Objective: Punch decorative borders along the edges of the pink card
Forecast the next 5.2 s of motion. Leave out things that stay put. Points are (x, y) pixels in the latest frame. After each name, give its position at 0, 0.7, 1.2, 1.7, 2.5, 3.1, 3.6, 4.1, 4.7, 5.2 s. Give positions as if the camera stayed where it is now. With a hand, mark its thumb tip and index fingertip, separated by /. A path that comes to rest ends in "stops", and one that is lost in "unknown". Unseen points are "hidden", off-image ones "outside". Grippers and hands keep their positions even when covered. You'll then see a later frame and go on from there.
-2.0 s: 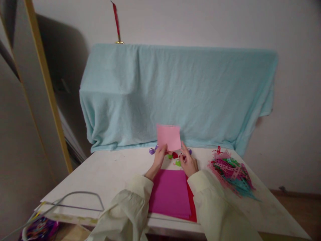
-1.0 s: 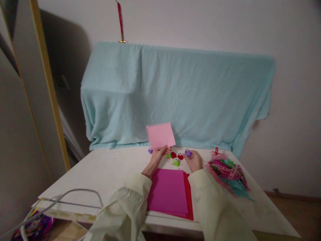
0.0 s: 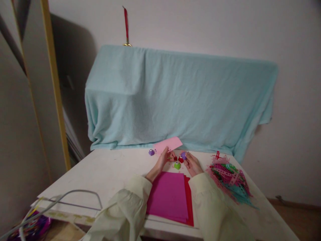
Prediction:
light pink card: (168, 145) (172, 145) (174, 147) (175, 149) (176, 143) stops
left hand: (168, 147)/(175, 156) (171, 151)/(178, 164) (173, 153)/(178, 165) (174, 155)/(178, 166) (175, 155)/(179, 167) (175, 155)/(179, 168) (176, 156)/(180, 168) (176, 156)/(181, 168) (175, 155)/(176, 162) (176, 155)/(177, 163)
right hand: (187, 154)/(183, 153) (179, 159)/(178, 156) (180, 157)/(178, 156) (181, 157)/(180, 158) (181, 156)/(180, 159) (181, 157)/(180, 160) (180, 157)/(180, 161) (180, 157)/(180, 160) (181, 156)/(181, 156) (181, 155)/(181, 156)

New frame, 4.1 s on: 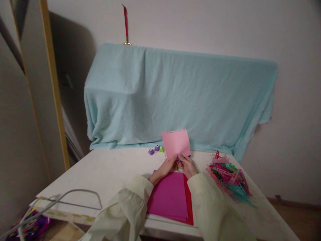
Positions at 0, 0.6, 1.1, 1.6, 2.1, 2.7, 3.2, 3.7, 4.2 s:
left hand: (176, 156)/(180, 168) (175, 154)/(176, 161) stops

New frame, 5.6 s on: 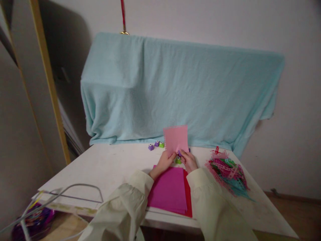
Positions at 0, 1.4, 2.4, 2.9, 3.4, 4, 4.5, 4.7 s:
light pink card: (176, 139) (170, 137) (175, 141) (172, 142) (176, 140) (182, 138) (183, 137) (185, 137)
small purple craft punch: (180, 154) (186, 157) (191, 155) (190, 157) (190, 156) (196, 156) stops
left hand: (176, 152)/(175, 159) (172, 148)/(174, 155) (178, 150)/(179, 150) (177, 153)/(178, 150) stops
right hand: (181, 151)/(182, 154) (184, 151)/(183, 149) (185, 150)/(182, 149) (182, 152)/(180, 151) (184, 152)/(183, 151) (190, 150)/(190, 153) (192, 149)/(191, 154) (192, 148)/(192, 155)

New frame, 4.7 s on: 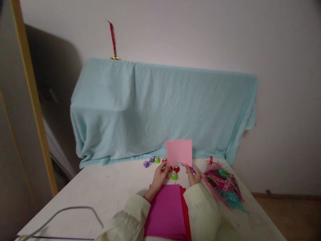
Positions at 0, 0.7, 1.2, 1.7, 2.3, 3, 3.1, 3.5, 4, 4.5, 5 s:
light pink card: (180, 153) (178, 153) (175, 154) (175, 156) (177, 155) (175, 153) (175, 153) (174, 153) (177, 152) (175, 153) (171, 155)

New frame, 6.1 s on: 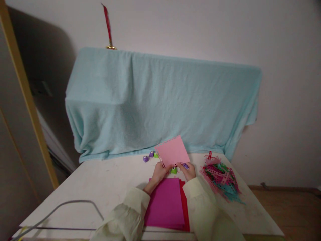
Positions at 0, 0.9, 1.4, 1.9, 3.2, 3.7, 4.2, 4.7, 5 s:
left hand: (173, 165)/(171, 167) (168, 159)/(169, 161) (172, 164)/(172, 173) (170, 161)/(171, 170) (169, 161)/(171, 174) (170, 161)/(170, 174) (171, 161)/(171, 171) (171, 162)/(171, 171) (172, 164)/(171, 172)
right hand: (179, 163)/(180, 168) (184, 161)/(183, 164) (178, 164)/(178, 165) (179, 163)/(178, 160) (177, 165)/(173, 167) (177, 164)/(175, 168) stops

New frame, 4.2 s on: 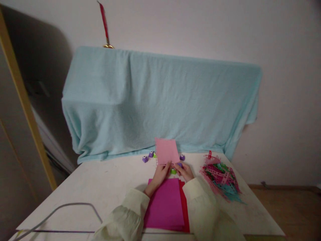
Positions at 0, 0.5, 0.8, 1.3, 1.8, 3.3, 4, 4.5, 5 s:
left hand: (170, 161)/(171, 171) (170, 162)/(170, 172) (171, 164)/(170, 172) (169, 161)/(170, 170) (168, 159)/(171, 168) (171, 162)/(173, 164) (171, 163)/(174, 166) (171, 163)/(172, 171) (171, 162)/(174, 166)

